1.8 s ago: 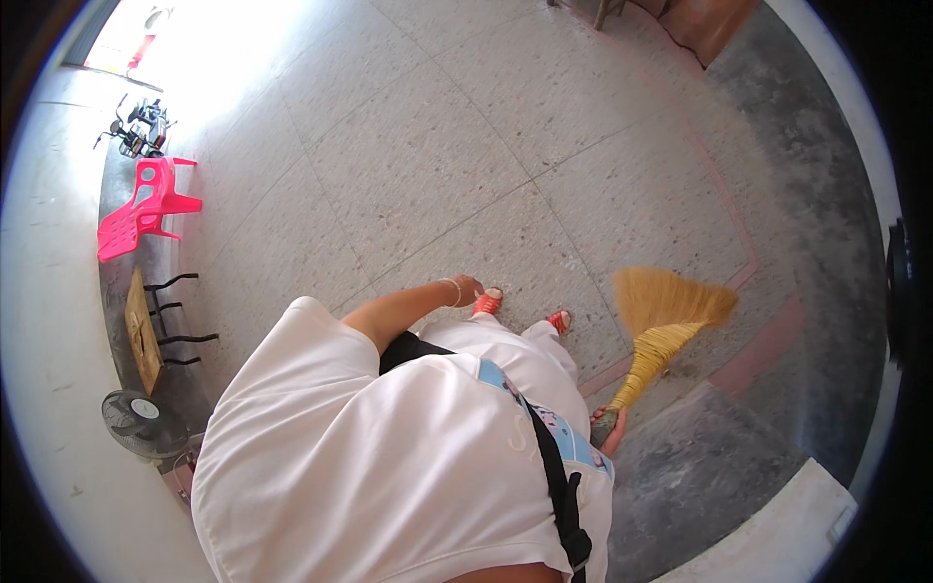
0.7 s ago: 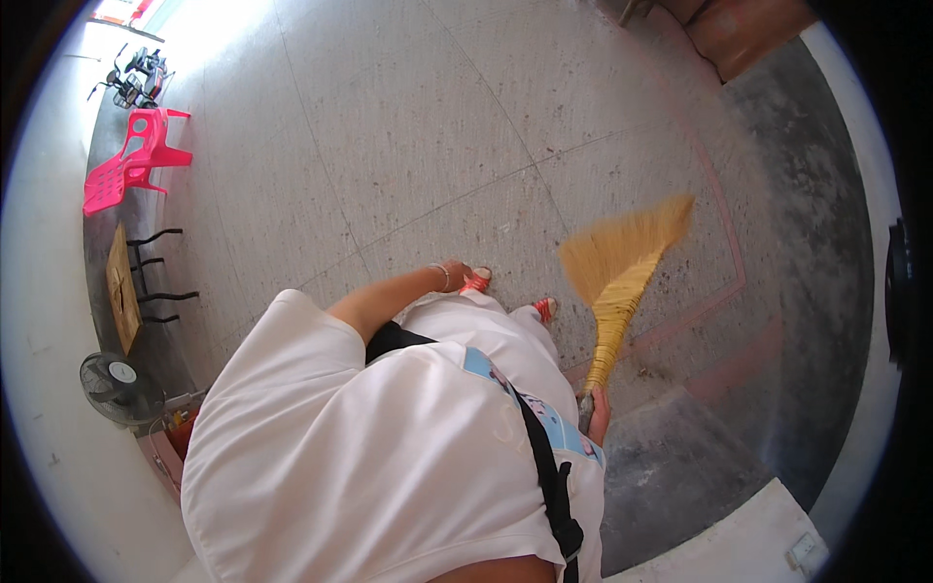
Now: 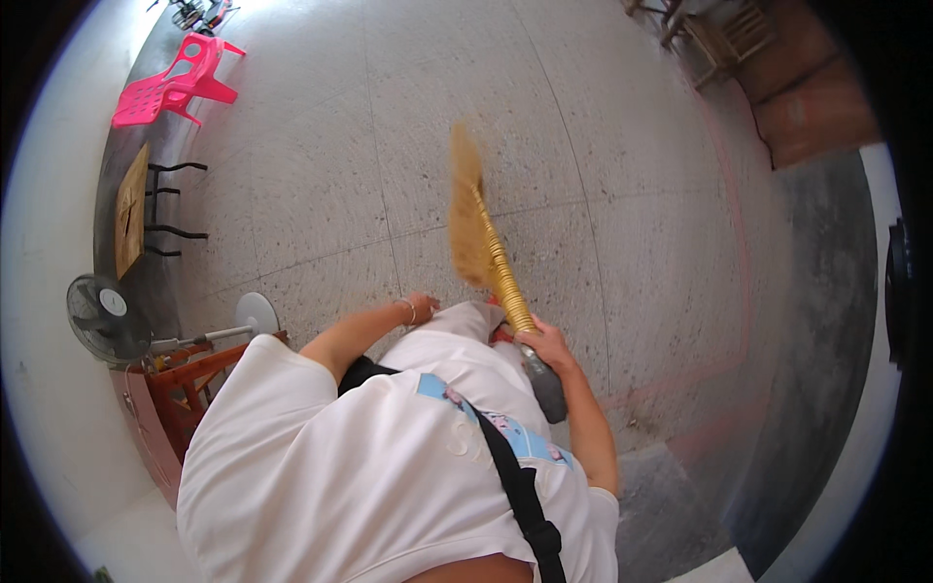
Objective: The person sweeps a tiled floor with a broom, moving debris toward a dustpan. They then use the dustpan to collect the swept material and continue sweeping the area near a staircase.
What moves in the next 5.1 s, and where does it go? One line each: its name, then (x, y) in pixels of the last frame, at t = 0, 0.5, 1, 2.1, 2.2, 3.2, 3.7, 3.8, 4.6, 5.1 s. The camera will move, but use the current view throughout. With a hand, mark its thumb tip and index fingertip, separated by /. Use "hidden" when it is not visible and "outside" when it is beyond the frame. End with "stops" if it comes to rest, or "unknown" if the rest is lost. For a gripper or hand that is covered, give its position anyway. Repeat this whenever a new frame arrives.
yellow straw broom with gray grip: (494, 255) (563, 319) (458, 243) (376, 65) (378, 59) (455, 52) (512, 187) (519, 216) (531, 351) (573, 427)
left hand: (429, 313)/(436, 310) (426, 344)/(431, 338) (373, 327)/(376, 324) (343, 218)/(348, 213) (346, 210)/(350, 205) (338, 169)/(344, 164) (328, 206)/(336, 205) (330, 209)/(339, 207) (382, 272)/(390, 272) (423, 288)/(430, 288)
right hand: (519, 335)/(527, 315) (559, 369)/(559, 368) (475, 311)/(478, 300) (396, 72)/(403, 75) (398, 65)/(405, 69) (457, 72)/(451, 84) (491, 218)/(486, 227) (493, 241)/(491, 246) (494, 396)/(503, 389) (521, 456)/(542, 458)

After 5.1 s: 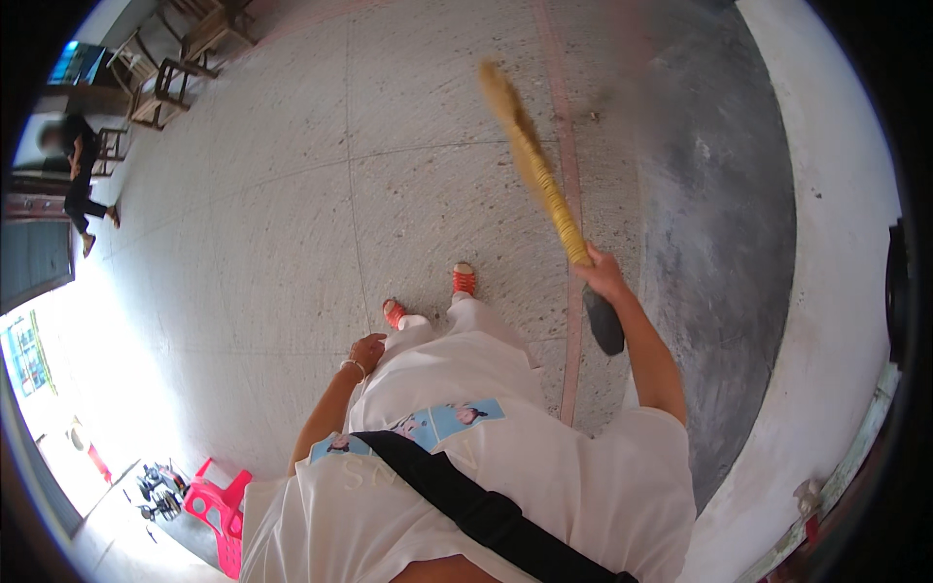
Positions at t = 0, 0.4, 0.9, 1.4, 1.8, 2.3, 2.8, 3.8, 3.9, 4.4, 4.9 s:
yellow straw broom with gray grip: (551, 201) (559, 221) (466, 182) (441, 125) (457, 86) (561, 82) (603, 98) (554, 129) (532, 145) (561, 176) (593, 181)
left hand: (381, 344)/(384, 336) (386, 319)/(390, 308) (381, 289)/(384, 281) (354, 252)/(358, 246) (368, 247)/(373, 240) (421, 216)/(425, 207) (419, 201)/(424, 195) (370, 217)/(378, 213) (369, 228)/(376, 223) (376, 229)/(381, 224) (439, 236)/(443, 232)
right hand: (574, 269)/(587, 241) (585, 288)/(597, 263) (499, 256)/(508, 232) (467, 165)/(468, 164) (470, 130)/(475, 129) (577, 119)/(573, 123) (609, 133)/(595, 138) (546, 179)/(541, 178) (535, 198)/(534, 196) (587, 240)/(595, 228) (614, 246)/(618, 231)

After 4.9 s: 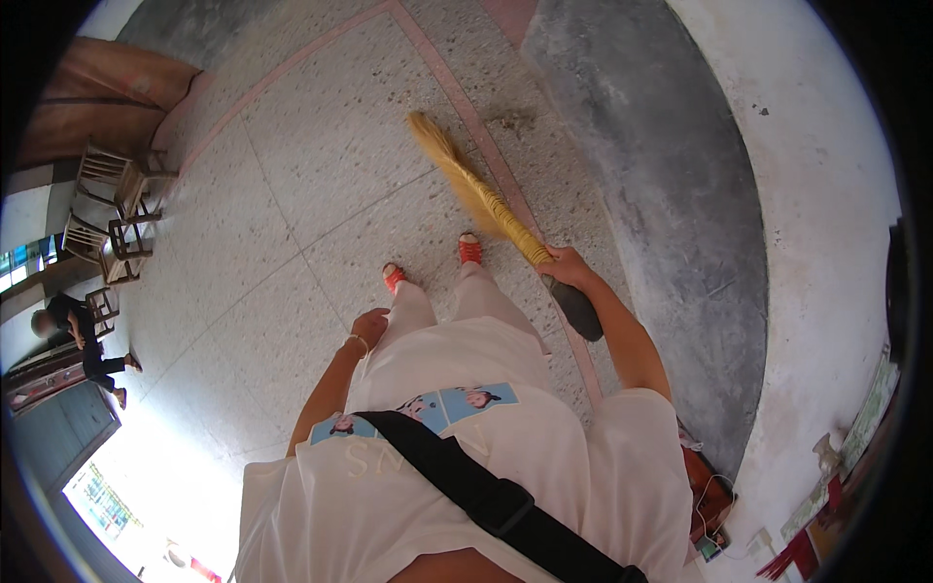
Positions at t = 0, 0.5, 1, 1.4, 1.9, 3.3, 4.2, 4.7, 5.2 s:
yellow straw broom with gray grip: (496, 211) (479, 209) (377, 195) (301, 260) (317, 174) (295, 83) (160, 122) (230, 37) (257, 17)
left hand: (384, 319)/(386, 313) (393, 310)/(396, 303) (376, 326)/(381, 318) (346, 348)/(350, 340) (333, 343)/(336, 334) (272, 233)/(275, 226) (210, 236)/(212, 231) (199, 180)/(203, 176) (222, 93)/(227, 89)
right hand: (539, 271)/(543, 246) (532, 267)/(530, 247) (425, 250)/(425, 232) (346, 274)/(349, 267) (349, 216)/(354, 209) (312, 107)/(318, 111) (169, 124)/(175, 125) (227, 58)/(234, 61) (272, 20)/(277, 26)

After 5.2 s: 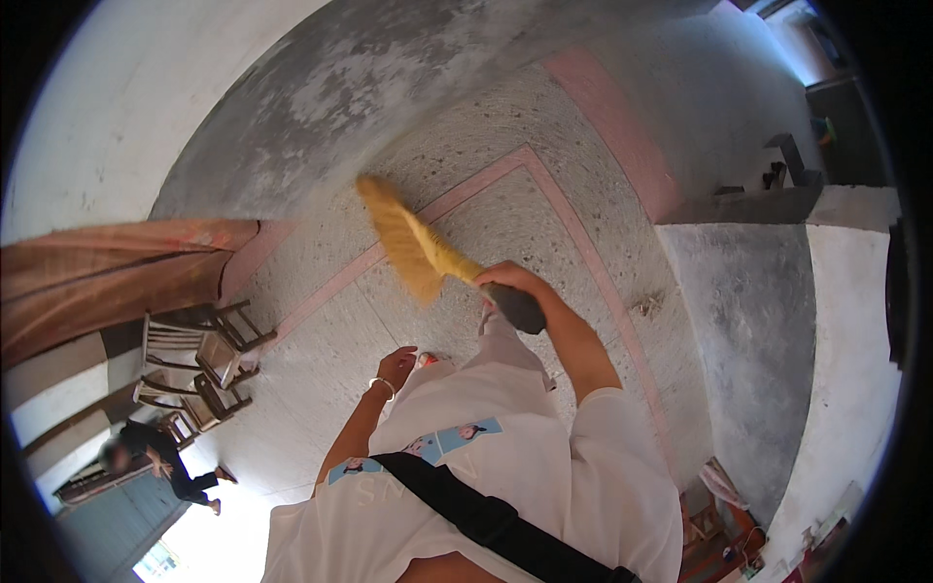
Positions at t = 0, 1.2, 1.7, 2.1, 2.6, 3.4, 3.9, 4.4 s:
yellow straw broom with gray grip: (439, 255) (521, 116) (568, 137) (640, 130) (643, 158) (594, 205) (546, 221) (602, 307)
left hand: (413, 360)/(415, 350) (368, 198)/(376, 197) (393, 164)/(399, 165) (425, 168)/(430, 170) (457, 174)/(466, 174) (400, 171)/(407, 173) (409, 177)/(417, 178) (428, 226)/(436, 225)
right hand: (480, 281)/(482, 284) (490, 137)/(498, 140) (541, 166)/(541, 170) (616, 144)/(610, 147) (618, 158)/(606, 152) (561, 215)/(548, 214) (527, 266)/(521, 268) (564, 346)/(569, 343)

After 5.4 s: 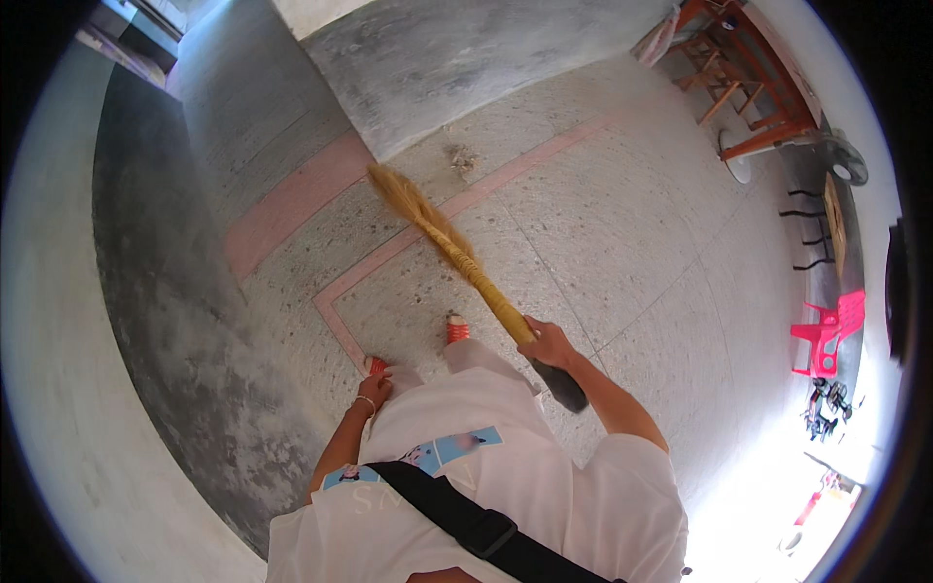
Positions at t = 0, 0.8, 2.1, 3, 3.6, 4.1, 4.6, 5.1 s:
yellow straw broom with gray grip: (472, 275) (521, 259) (424, 151) (407, 133) (402, 141) (402, 141) hidden hidden
left hand: (389, 385)/(390, 375) (378, 384)/(379, 376) (278, 323)/(283, 319) (237, 204)/(240, 200) (215, 188)/(221, 186) (217, 148)/(222, 148) (195, 139)/(200, 137) (204, 106)/(207, 105)
right hand: (524, 348)/(527, 320) (501, 291)/(505, 292) (395, 105)/(387, 107) (414, 93)/(395, 86) (390, 115)/(385, 127) (304, 113)/(306, 122) (284, 89)/(288, 95) (295, 67)/(302, 66)

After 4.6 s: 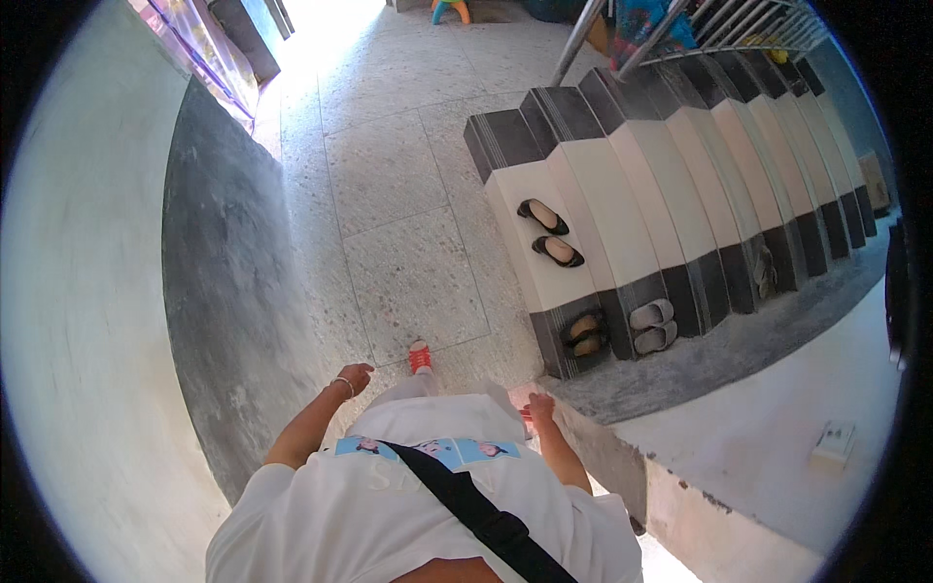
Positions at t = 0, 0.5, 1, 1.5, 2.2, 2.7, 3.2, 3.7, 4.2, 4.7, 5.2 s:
metal dustpan with wooden handle: hidden (487, 6) (487, 6) (487, 6) (487, 6) (487, 6) (492, 6) (497, 7) (484, 28) (407, 97) (394, 117)
left hand: (367, 378)/(373, 374) (364, 285)/(368, 283) (369, 184)/(372, 185) (362, 74)/(365, 76) outside outside outside outside outside outside (376, 20)/(380, 27)
right hand: (529, 392)/(528, 396) (517, 302)/(523, 298) (469, 87)/(471, 90) (489, 118)/(490, 125) (530, 23)/(532, 27) (489, 21)/(490, 27) (443, 6)/(446, 13) (423, 5)/(422, 14) (362, 30)/(359, 39) (344, 37)/(345, 41) (329, 60)/(327, 65)

